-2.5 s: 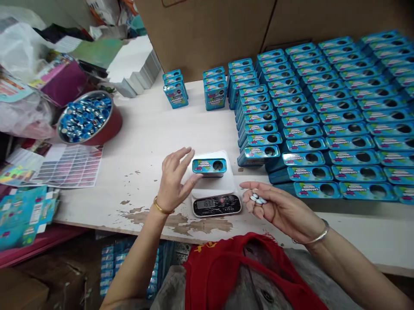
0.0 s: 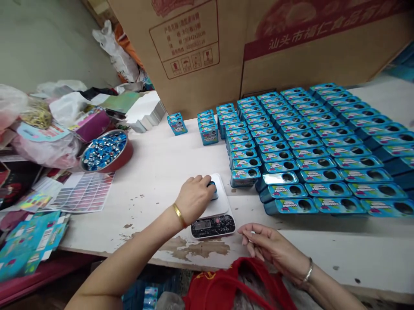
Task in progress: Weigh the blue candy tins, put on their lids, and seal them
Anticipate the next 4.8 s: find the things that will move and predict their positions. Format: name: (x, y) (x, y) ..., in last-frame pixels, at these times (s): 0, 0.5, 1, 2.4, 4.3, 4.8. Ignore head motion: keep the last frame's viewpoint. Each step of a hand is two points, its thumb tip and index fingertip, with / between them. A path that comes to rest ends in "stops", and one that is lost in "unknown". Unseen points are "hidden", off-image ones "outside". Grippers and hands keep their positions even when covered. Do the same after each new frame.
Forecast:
blue candy tin: (212, 189) (206, 191) (206, 191) (209, 189) (207, 140) (208, 140)
handful of white candies: (252, 234) (260, 244) (242, 211) (238, 199) hidden hidden
left hand: (213, 194)/(209, 195) (175, 204)/(173, 205) (179, 211)/(178, 209) (212, 200)/(210, 181) (208, 145)/(207, 136) (177, 125)/(176, 120)
right hand: (243, 231)/(240, 235) (249, 243)/(249, 244) (226, 213)/(228, 213) (225, 199)/(227, 201) (231, 210)/(229, 223) unknown

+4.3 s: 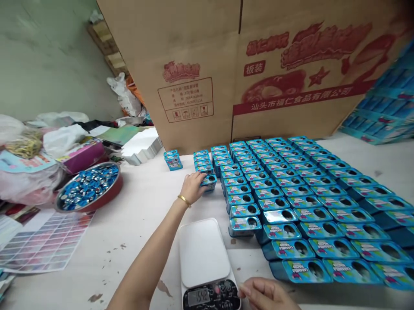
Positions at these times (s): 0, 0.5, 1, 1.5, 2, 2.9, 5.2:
blue candy tin: (173, 162) (176, 163) (185, 200) (206, 238) (211, 187) stops
blue candy tin: (171, 154) (171, 154) (171, 154) (171, 154) (171, 154) (171, 154) (182, 176)
left hand: (208, 187)/(207, 177) (177, 163)/(177, 157) (186, 201)/(184, 200) (215, 257)/(208, 239) (171, 279)/(169, 277) (171, 273)/(171, 271) (181, 178)/(180, 178)

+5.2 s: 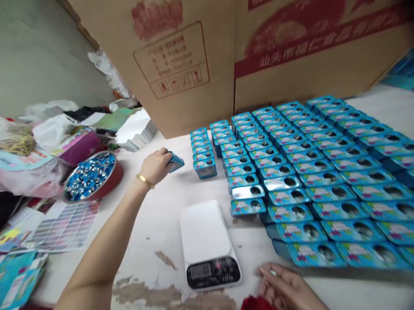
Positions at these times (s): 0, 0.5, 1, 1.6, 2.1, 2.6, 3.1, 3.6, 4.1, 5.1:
blue candy tin: (174, 162) (203, 233) (201, 240) (201, 240) (211, 235) (205, 239) (208, 237) (207, 181) stops
handful of white candies: hidden (282, 289) hidden hidden (230, 274) (226, 261) (232, 264) (252, 287) (258, 307) hidden
left hand: (174, 164)/(173, 164) (206, 242)/(200, 222) (178, 290)/(171, 273) (181, 295)/(173, 280) (206, 249)/(207, 227) (199, 259)/(209, 249) (201, 254)/(200, 237) (190, 251)/(179, 222) (167, 257)/(167, 248) (183, 255)/(177, 239)

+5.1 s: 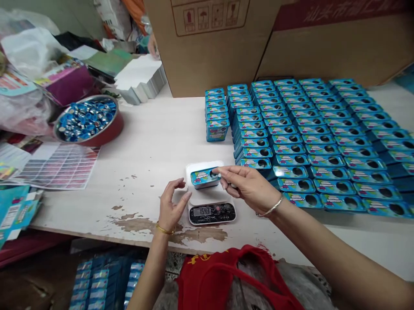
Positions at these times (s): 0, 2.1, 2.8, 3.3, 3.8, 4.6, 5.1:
white digital scale: (210, 195) (162, 184) (94, 178) stops
red metal bowl of blue lids: (89, 122) (89, 122) (85, 125) (82, 127) (142, 152) (156, 161) (146, 155)
left hand: (189, 192)/(184, 179) (190, 210)/(187, 195) unknown

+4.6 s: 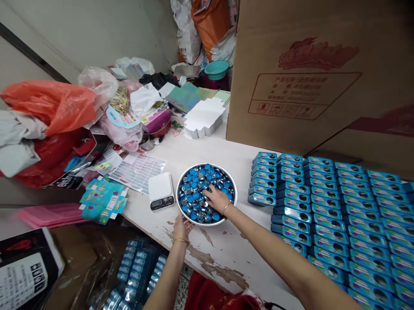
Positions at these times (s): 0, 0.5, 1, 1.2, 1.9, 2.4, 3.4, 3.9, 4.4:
handful of round blue lids: hidden (217, 199) (224, 217) (240, 232) (303, 225) (312, 219) (310, 207) (309, 206) (316, 208)
round blue lid: hidden hidden hidden (223, 223) (274, 191) stops
left hand: (182, 210)/(184, 213) (212, 215)/(210, 220) (229, 249)/(223, 255) (227, 230)/(223, 224) (273, 194)/(275, 193) (274, 194)/(266, 190) (273, 184)/(263, 181) (282, 181)/(280, 182) (278, 176)/(269, 175)
right hand: (207, 200)/(201, 193) (212, 182)/(210, 185) (224, 196)/(219, 204) (235, 212)/(229, 222) (300, 212)/(291, 212) (311, 207)/(300, 208) (311, 195)/(305, 199) (310, 191)/(304, 197) (318, 189)/(305, 198)

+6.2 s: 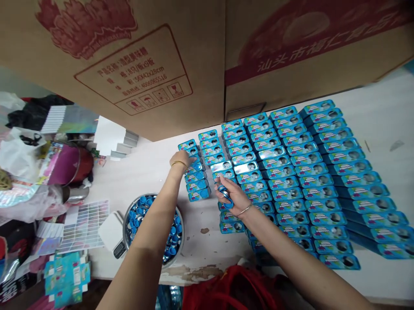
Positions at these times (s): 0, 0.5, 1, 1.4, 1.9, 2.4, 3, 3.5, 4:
handful of round blue lids: (223, 191) (224, 187) (220, 184) (219, 180) (216, 176) (222, 161) (236, 151) hidden hidden
left hand: (196, 159)/(189, 160) (219, 189)/(221, 186) (190, 153)/(190, 154) (193, 152)/(187, 153) (192, 147)/(191, 148) (192, 144)/(183, 139) (209, 135)/(210, 136) (208, 133)/(205, 121) (210, 132)/(206, 128)
right hand: (219, 176)/(217, 181) (222, 169)/(218, 180) (218, 169)/(214, 174) (216, 166)/(216, 174) (214, 156)/(213, 166) (224, 146)/(222, 153) (236, 142)/(239, 142) (219, 141)/(213, 132) (217, 138)/(214, 128)

